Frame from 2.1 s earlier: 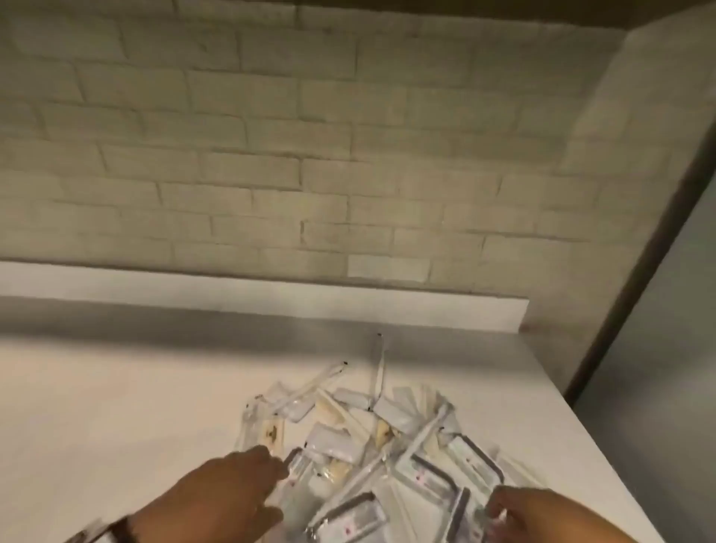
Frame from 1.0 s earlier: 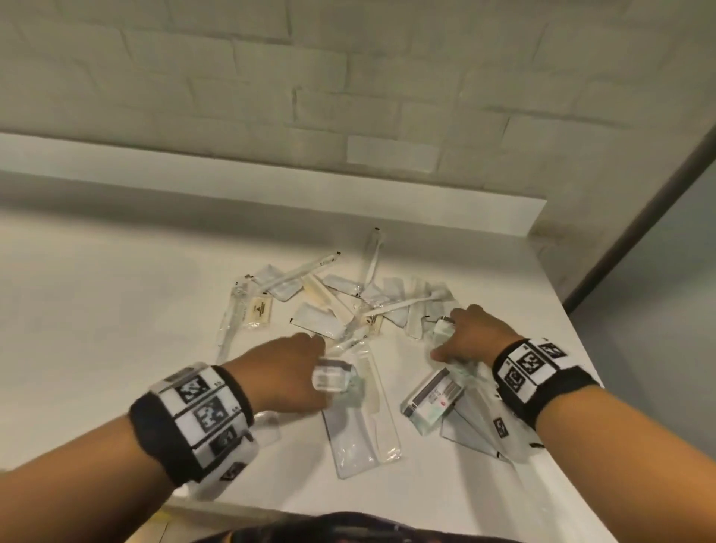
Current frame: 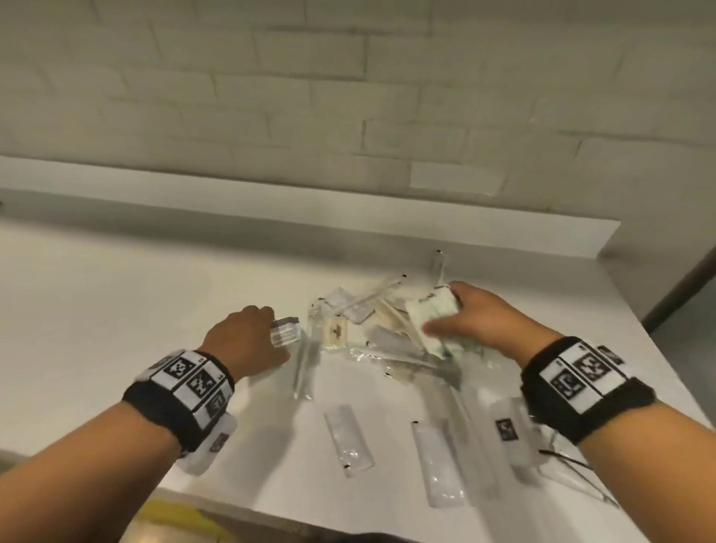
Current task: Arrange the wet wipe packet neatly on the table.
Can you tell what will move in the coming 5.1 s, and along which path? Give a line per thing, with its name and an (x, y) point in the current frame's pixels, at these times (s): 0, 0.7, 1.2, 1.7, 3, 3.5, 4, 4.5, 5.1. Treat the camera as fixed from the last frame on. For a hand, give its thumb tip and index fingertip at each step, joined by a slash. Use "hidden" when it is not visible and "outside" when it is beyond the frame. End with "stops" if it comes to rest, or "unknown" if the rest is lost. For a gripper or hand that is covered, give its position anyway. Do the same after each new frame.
teal wet wipe packet: (284, 333) (281, 332) (278, 324) (272, 331) (267, 335) stops
teal wet wipe packet: hidden hidden hidden (296, 310) (276, 314) stops
teal wet wipe packet: (434, 313) (335, 318) hidden hidden (304, 295) (295, 299) stops
teal wet wipe packet: hidden hidden hidden hidden (342, 326) (338, 323) (335, 320) (288, 298) (287, 277)
teal wet wipe packet: hidden hidden hidden hidden hidden hidden (247, 276) (247, 276) (265, 281)
left hand: (292, 349)/(274, 326) (273, 358)/(279, 322) (263, 340)/(277, 303) (270, 311)/(268, 309) (277, 313)/(272, 301) (274, 319)/(269, 293) (291, 319)/(307, 294) (282, 305)/(290, 299) (285, 301)/(293, 287)
right hand: (424, 329)/(428, 308) (334, 335)/(347, 308) (287, 330)/(299, 311) (334, 308)/(338, 312) (298, 293)/(302, 284) (307, 286)/(300, 284) (361, 331)/(371, 287) (320, 285)/(319, 302) (316, 282)/(308, 282)

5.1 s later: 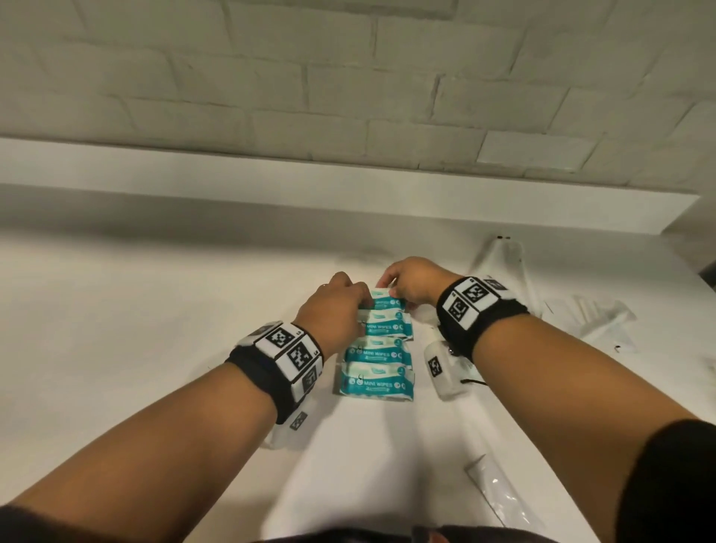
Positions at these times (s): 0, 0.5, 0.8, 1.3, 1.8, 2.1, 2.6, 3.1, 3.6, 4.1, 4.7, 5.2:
teal wet wipe packet: (377, 382) (377, 382) (377, 382) (377, 382) (377, 382) (377, 382) (393, 381) (379, 292) (370, 272) (368, 273) (367, 271) (361, 272)
teal wet wipe packet: (378, 353) (378, 353) (378, 353) (378, 353) (378, 353) (378, 353) (397, 355) (383, 272) (378, 251) (367, 254) (367, 251) (360, 253)
teal wet wipe packet: (385, 326) (385, 326) (385, 326) (385, 326) (385, 326) (385, 326) (399, 329) (382, 255) (380, 233) (369, 234) (368, 234) (362, 236)
teal wet wipe packet: (384, 300) (392, 305) (389, 304) (389, 304) (389, 304) (389, 304) (389, 304) (365, 229) (369, 208) (367, 214) (368, 221) (368, 223)
teal wet wipe packet: (475, 359) (458, 347) (458, 346) (427, 284) (380, 285) (375, 286) (371, 282) (364, 214) (366, 192) (367, 199) (366, 206) (366, 210)
left hand: (367, 324)/(371, 304) (366, 314)/(379, 304) (366, 318)/(382, 304) (361, 311)/(378, 299) (367, 320)/(380, 306) (370, 320)/(380, 309) (390, 399)/(398, 318) (374, 302)/(380, 261) (391, 259)/(377, 216) (348, 179)/(369, 204) (339, 195)/(373, 220) (334, 202)/(357, 225)
right hand: (393, 292)/(380, 291) (464, 369)/(456, 317) (461, 325)/(457, 332) (435, 298)/(434, 282) (402, 278)/(378, 281) (397, 278)/(384, 279) (397, 293)/(385, 287) (386, 238)/(375, 227) (402, 207)/(392, 199) (395, 195)/(388, 207) (401, 203)/(379, 211) (368, 281)/(364, 230)

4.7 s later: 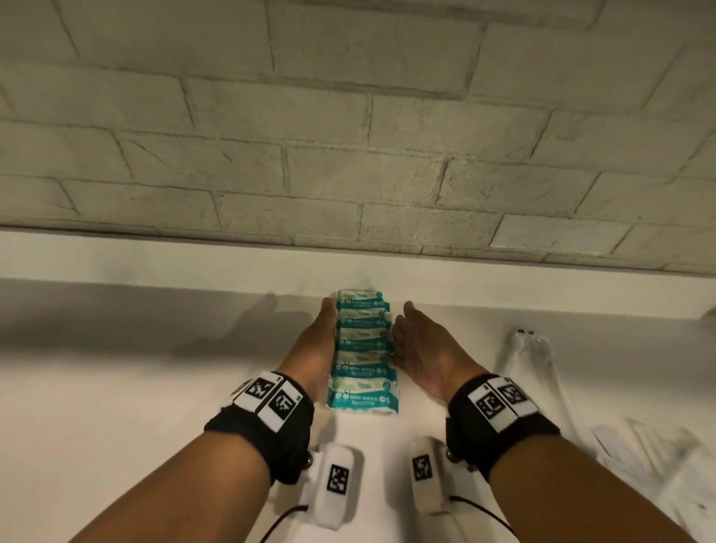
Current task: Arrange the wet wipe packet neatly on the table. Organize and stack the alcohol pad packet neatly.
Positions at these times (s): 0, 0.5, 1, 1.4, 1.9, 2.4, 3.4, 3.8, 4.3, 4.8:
bunch of white alcohol pad packets: hidden hidden hidden hidden outside outside outside outside (676, 514) outside
left hand: (328, 297)/(370, 324) (321, 306)/(351, 332) (328, 306)/(328, 316) (446, 443)/(445, 427) outside outside outside/(591, 504) (562, 458)/(534, 433) (568, 480)/(548, 431) outside/(602, 499)
right hand: (405, 306)/(377, 312) (365, 409)/(359, 335) (381, 417)/(375, 339) outside/(584, 491) outside outside outside (663, 533)/(677, 509) outside/(673, 482) outside

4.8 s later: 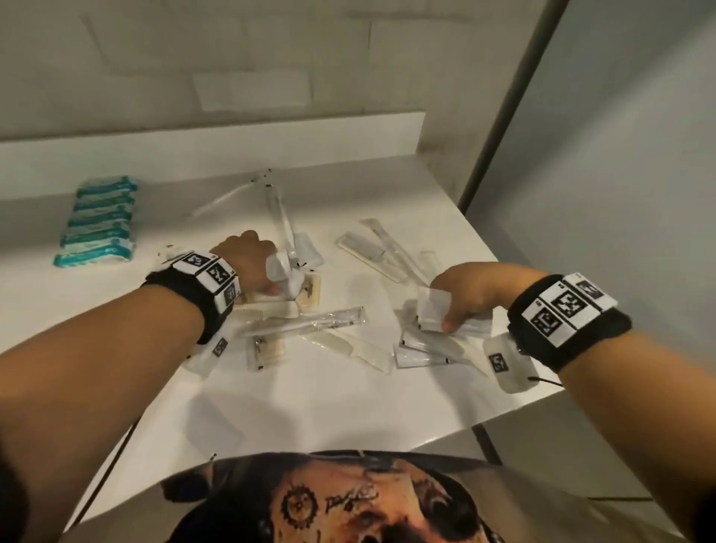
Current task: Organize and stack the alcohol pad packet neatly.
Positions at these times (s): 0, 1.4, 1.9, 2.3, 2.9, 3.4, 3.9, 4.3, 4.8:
bunch of white alcohol pad packets: (436, 310) (408, 275) (381, 305) (368, 289) (199, 233) (153, 222) (142, 238) (150, 235) (168, 236)
left hand: (290, 293)/(271, 269) (333, 250)/(333, 267) (290, 278)/(294, 266) (234, 265)/(246, 269) (223, 249)/(231, 228) (152, 224)/(184, 215) (155, 266)/(167, 238) (169, 268)/(165, 244) (161, 243)/(184, 238)
right hand: (446, 333)/(437, 313) (410, 303)/(412, 278) (399, 323)/(396, 283) (380, 295)/(377, 270) (200, 208)/(197, 202) (215, 223)/(182, 223) (174, 255)/(212, 191) (153, 295)/(207, 261) (172, 246)/(185, 226)

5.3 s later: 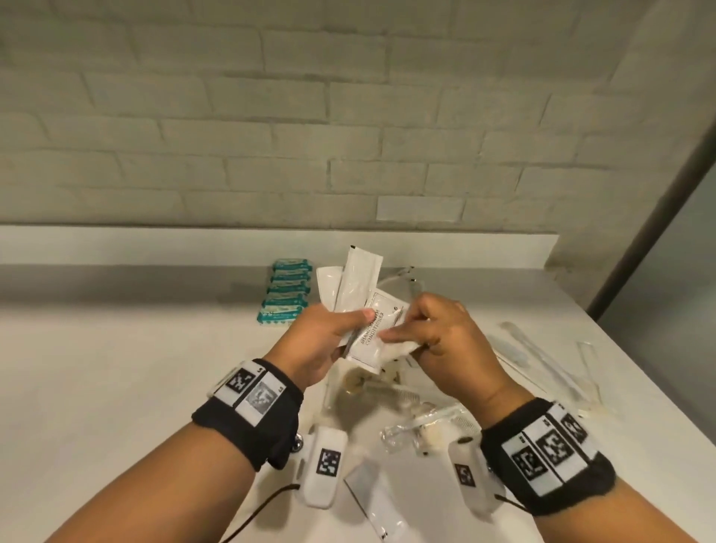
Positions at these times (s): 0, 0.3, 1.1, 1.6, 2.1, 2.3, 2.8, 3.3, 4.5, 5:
bunch of white alcohol pad packets: (366, 311) (370, 309) (373, 317) (397, 308) (365, 314) (373, 321) (384, 312) (395, 315) (407, 323) (396, 325)
left hand: (373, 312)/(376, 302) (371, 304)/(377, 296) (377, 332)/(382, 323) (379, 331)/(385, 335) (359, 302)/(359, 298) (358, 303)/(355, 300) (365, 321)/(365, 316) (376, 324)/(384, 316) (347, 306)/(353, 295) (377, 326)/(375, 307)
right hand: (399, 336)/(379, 333) (398, 302)/(394, 292) (391, 346)/(388, 322) (403, 307)/(407, 275) (411, 347)/(398, 341) (411, 322)/(407, 312) (414, 304)/(408, 295) (399, 313)/(392, 289) (412, 326)/(411, 306) (393, 328)/(377, 304)

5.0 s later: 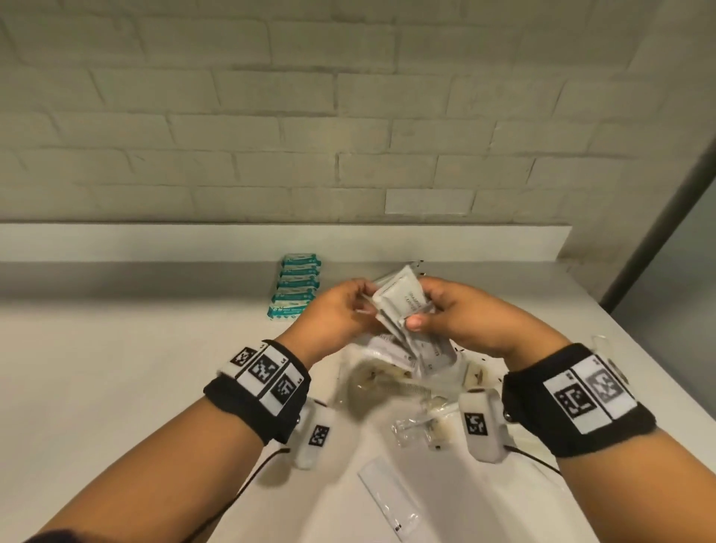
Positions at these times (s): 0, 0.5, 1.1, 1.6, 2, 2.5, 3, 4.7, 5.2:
bunch of white alcohol pad packets: (407, 319) (383, 310) (373, 313) (372, 316) (373, 324) (375, 339) (358, 319) (364, 261) hidden
left hand: (388, 321)/(386, 302) (382, 277)/(403, 282) (379, 297)/(397, 278) (391, 284)/(418, 297) (369, 261)/(419, 289) (390, 278)/(424, 296) (345, 283)/(352, 268) (345, 255)/(342, 251) unknown
right hand: (405, 323)/(388, 299) (377, 282)/(370, 284) (373, 305)/(397, 307) (360, 376)/(384, 231) (356, 380)/(372, 241) (363, 380)/(365, 255) (374, 309)/(362, 321) (375, 264)/(370, 250) (387, 259)/(386, 259)

